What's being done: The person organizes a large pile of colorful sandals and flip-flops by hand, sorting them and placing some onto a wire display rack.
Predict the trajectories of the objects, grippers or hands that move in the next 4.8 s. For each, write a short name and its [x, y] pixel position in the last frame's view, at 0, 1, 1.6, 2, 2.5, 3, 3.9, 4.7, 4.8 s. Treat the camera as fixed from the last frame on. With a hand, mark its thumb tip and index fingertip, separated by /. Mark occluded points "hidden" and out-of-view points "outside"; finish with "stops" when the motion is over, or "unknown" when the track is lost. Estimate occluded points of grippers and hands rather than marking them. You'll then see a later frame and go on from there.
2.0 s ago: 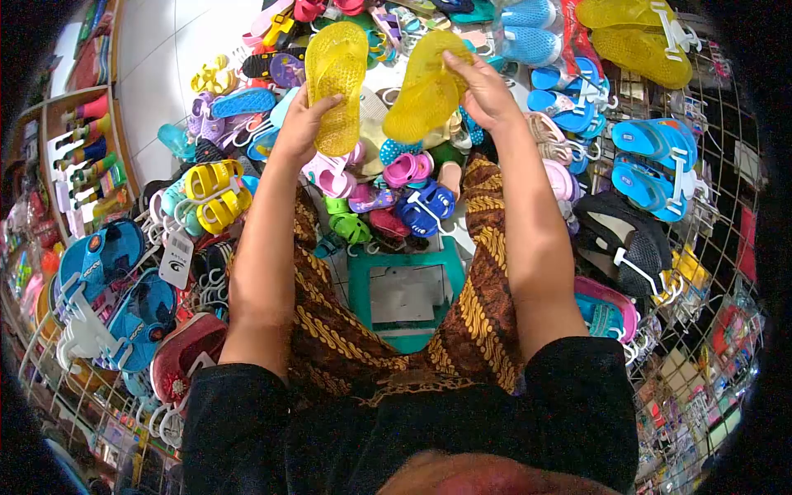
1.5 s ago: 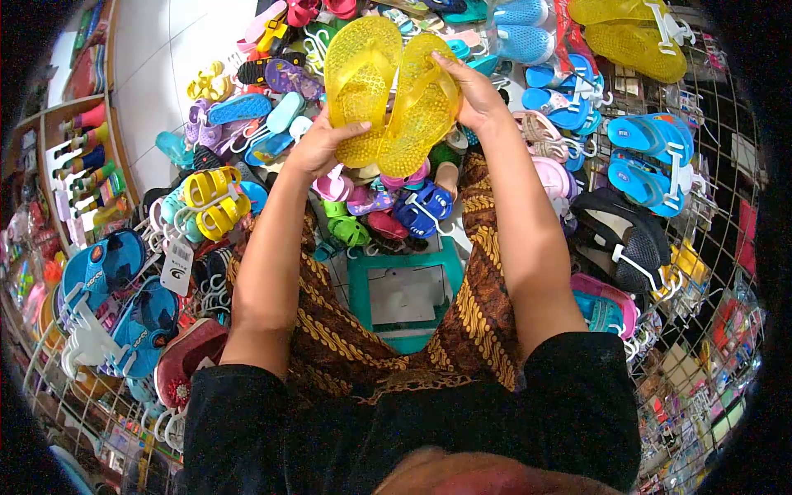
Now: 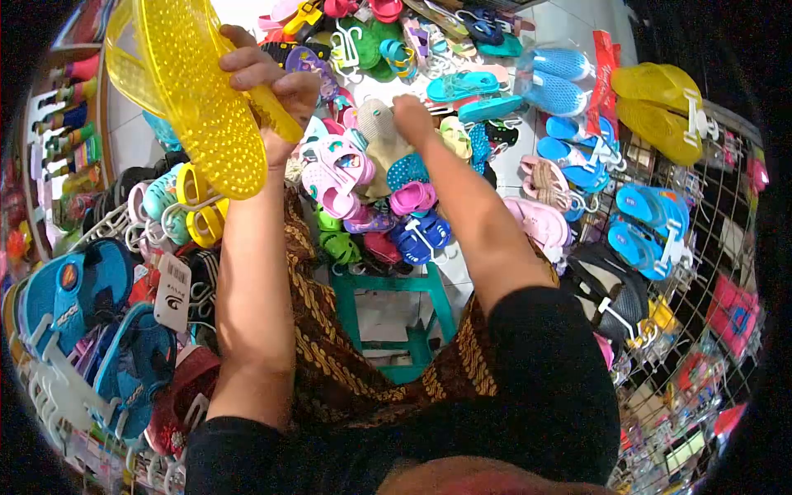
yellow translucent flip-flop: [198, 87] [216, 96] [237, 94] [240, 92] [279, 41] [319, 52] [313, 44] [322, 47] [319, 51]
yellow translucent flip-flop: [155, 68] [165, 55] [185, 54] [190, 48] [318, 100] [347, 108] [341, 106] [351, 106] [349, 110]
white plastic sandal hanger: hidden hidden hidden [403, 88] [477, 89] [488, 117] [485, 159] [457, 149] [468, 154]
small orange sandals: hidden hidden hidden hidden [473, 99] [447, 157] [444, 168] [444, 152] [443, 154]
left hand: [209, 67]/[222, 30] [234, 57]/[242, 29] [230, 64]/[252, 26] [235, 61]/[253, 27] [267, 70]/[307, 44] [314, 76]/[355, 60] [303, 73]/[340, 60] [316, 75]/[351, 63] [313, 74]/[348, 61]
right hand: [397, 111]/[396, 105] [381, 109]/[392, 95] [385, 107]/[408, 93] [393, 102]/[402, 95] [484, 104]/[488, 99] [510, 126]/[505, 119] [496, 119]/[509, 141] [459, 154]/[460, 159] [466, 143]/[461, 157]

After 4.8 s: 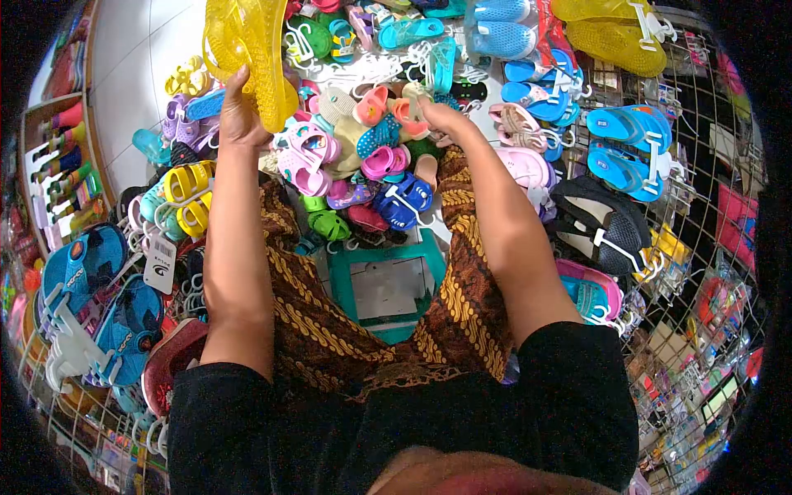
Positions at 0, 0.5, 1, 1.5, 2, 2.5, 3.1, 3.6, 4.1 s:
yellow translucent flip-flop: [240, 52] [238, 53] [242, 52] [315, 52] [351, 75] [367, 94] stops
yellow translucent flip-flop: [275, 89] [273, 87] [277, 82] [348, 92] [360, 126] [366, 141] stops
white plastic sandal hanger: [418, 109] [413, 120] [421, 114] [438, 80] [401, 71] [404, 105] [410, 101] [402, 109] [408, 91]
left hand: [237, 70]/[268, 53] [235, 69]/[268, 51] [240, 69]/[270, 51] [326, 98]/[320, 75] [344, 124]/[344, 97] [348, 137]/[356, 108] [340, 138]/[347, 108] [344, 141]/[352, 113] [350, 142]/[358, 107]
right hand: [411, 98]/[415, 114] [395, 109]/[395, 124] [408, 114]/[404, 104] [439, 58]/[429, 76] [409, 88]/[408, 88] [406, 101]/[408, 97] [413, 95]/[416, 93] [403, 106]/[409, 102] [402, 88]/[414, 86]

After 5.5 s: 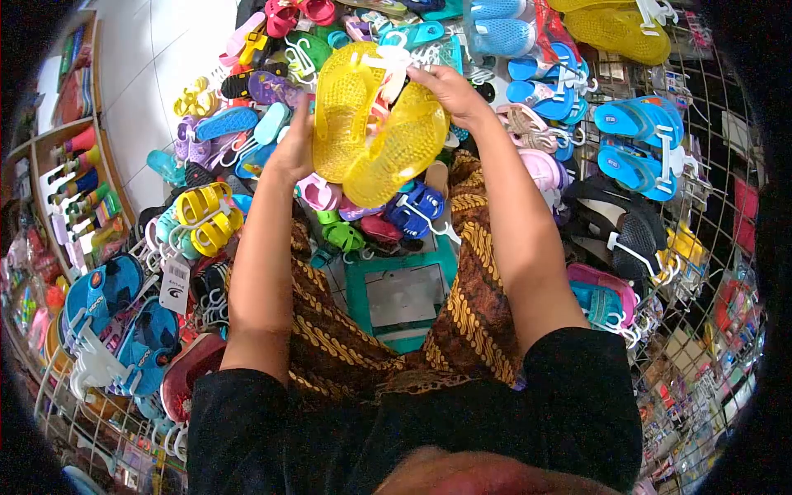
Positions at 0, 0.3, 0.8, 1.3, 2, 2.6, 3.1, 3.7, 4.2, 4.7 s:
yellow translucent flip-flop: [344, 111] [341, 103] [333, 122] [338, 132] [328, 137] [310, 131] [323, 142] [330, 139] [336, 131] [378, 216]
yellow translucent flip-flop: [401, 146] [398, 152] [393, 140] [396, 142] [388, 141] [407, 105] [409, 123] [393, 122] [394, 139] [432, 238]
white plastic sandal hanger: [391, 62] [383, 65] [376, 79] [373, 83] [365, 89] [355, 88] [372, 118] [377, 102] [370, 106] [425, 207]
left hand: [312, 93]/[355, 104] [330, 107]/[342, 94] [320, 95]/[338, 100] [332, 121]/[341, 97] [346, 115]/[347, 110] [328, 108]/[329, 113] [343, 129]/[337, 132] [350, 119]/[348, 122] [350, 120]/[349, 122] [377, 181]/[383, 176]
right hand: [410, 71]/[402, 82] [406, 77]/[399, 89] [397, 82]/[395, 93] [396, 88]/[396, 100] [393, 104]/[390, 99] [410, 81]/[408, 74] [402, 95]/[397, 88] [394, 95]/[390, 89] [384, 112]/[386, 104] [449, 208]/[444, 186]

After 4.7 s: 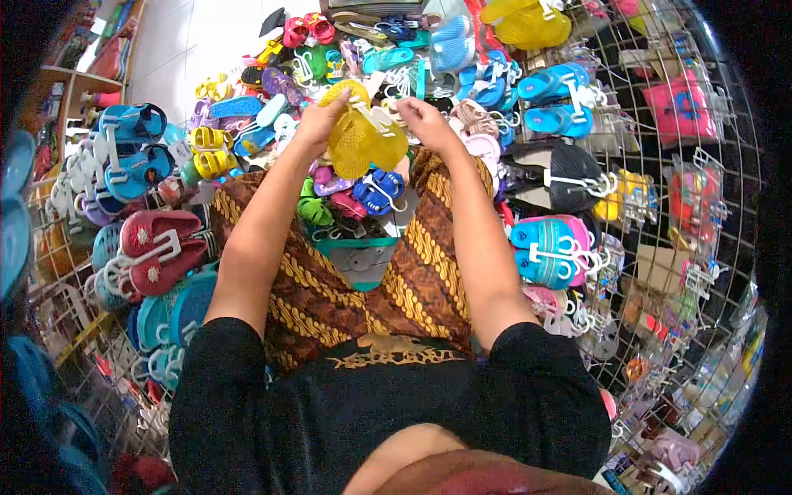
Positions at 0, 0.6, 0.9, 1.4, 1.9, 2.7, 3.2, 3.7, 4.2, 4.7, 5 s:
yellow translucent flip-flop: [346, 126] [351, 166] [369, 183] [434, 228] [489, 136] outside [510, 9] stops
yellow translucent flip-flop: [384, 142] [404, 172] [434, 203] [472, 271] [515, 189] [517, 29] [533, 37] stops
white plastic sandal hanger: [379, 116] [400, 164] [427, 196] [496, 277] [551, 154] outside [537, 2] [542, 1] stops
left hand: [349, 94]/[353, 101] [368, 182]/[367, 170] [379, 217]/[388, 200] [409, 202]/[423, 185] [390, 135]/[394, 139] [372, 120]/[368, 126] [372, 122]/[367, 127] [373, 121]/[367, 127] [373, 119]/[368, 125] [340, 79]/[333, 83] [333, 101]/[327, 105]
right hand: [394, 110]/[393, 108] [426, 180]/[430, 172] [457, 222]/[461, 213] [543, 354]/[549, 348] [615, 193]/[606, 186] outside outside outside [392, 75]/[393, 84] [382, 126]/[390, 129] [371, 141]/[382, 138]

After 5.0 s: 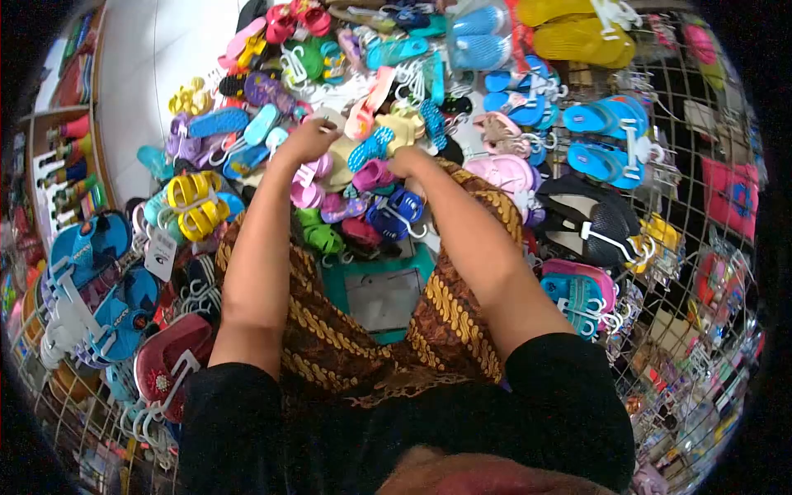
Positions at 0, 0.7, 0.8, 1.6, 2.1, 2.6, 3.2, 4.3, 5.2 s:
blue polka-dot flip-flop: [371, 147] [367, 143] [368, 126] [360, 141] [330, 182] [321, 95] [320, 93] [483, 322] [529, 410]
blue polka-dot flip-flop: [433, 124] [433, 124] [433, 124] [433, 124] [433, 124] [433, 124] [445, 128] [545, 323] [535, 399]
small magenta sandal: [375, 174] [384, 175] [383, 158] [401, 145] stops
left hand: [339, 132]/[330, 132] [286, 90]/[288, 95] [286, 90]/[288, 94] [288, 93]/[294, 92] [332, 123]/[329, 149] [311, 104]/[309, 109] [325, 108]/[323, 93] [475, 287]/[516, 259] [530, 404]/[541, 369]
right hand: [386, 169]/[398, 161] [367, 136]/[381, 130] [371, 117]/[380, 115] [359, 124]/[359, 128] [315, 150]/[312, 158] [449, 98]/[451, 106] [438, 111]/[441, 121] [521, 346]/[516, 334] [543, 394]/[553, 384]

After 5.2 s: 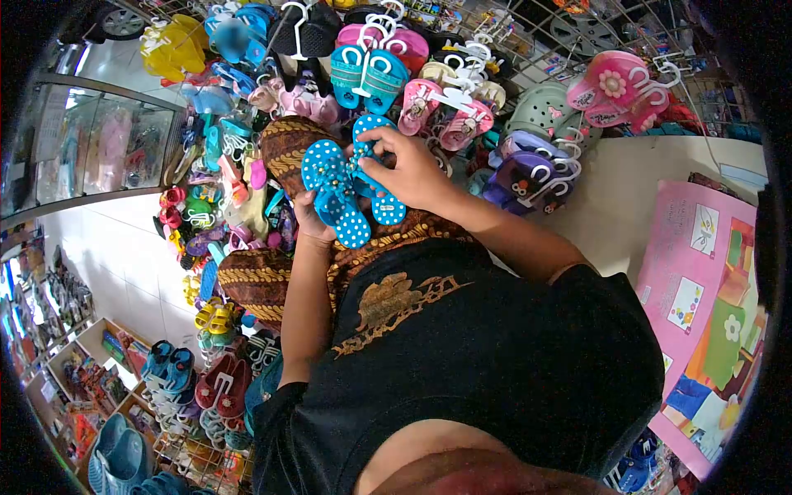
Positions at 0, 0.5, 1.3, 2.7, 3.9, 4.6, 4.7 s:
blue polka-dot flip-flop: [334, 193] [327, 198] [325, 210] [161, 265] [156, 285] stops
blue polka-dot flip-flop: [376, 171] [380, 170] [354, 192] [157, 240] [155, 266] stops
left hand: [309, 192]/[347, 151] [295, 187]/[335, 151] [297, 197]/[325, 176] [147, 258]/[146, 235] [143, 280]/[140, 260] [143, 285]/[139, 263] [148, 287]/[144, 266]
right hand: [366, 159]/[364, 141] [361, 162]/[358, 142] [337, 220]/[318, 180] [240, 162]/[247, 150] [219, 187]/[226, 181] [204, 204]/[208, 193] [206, 200]/[209, 180]

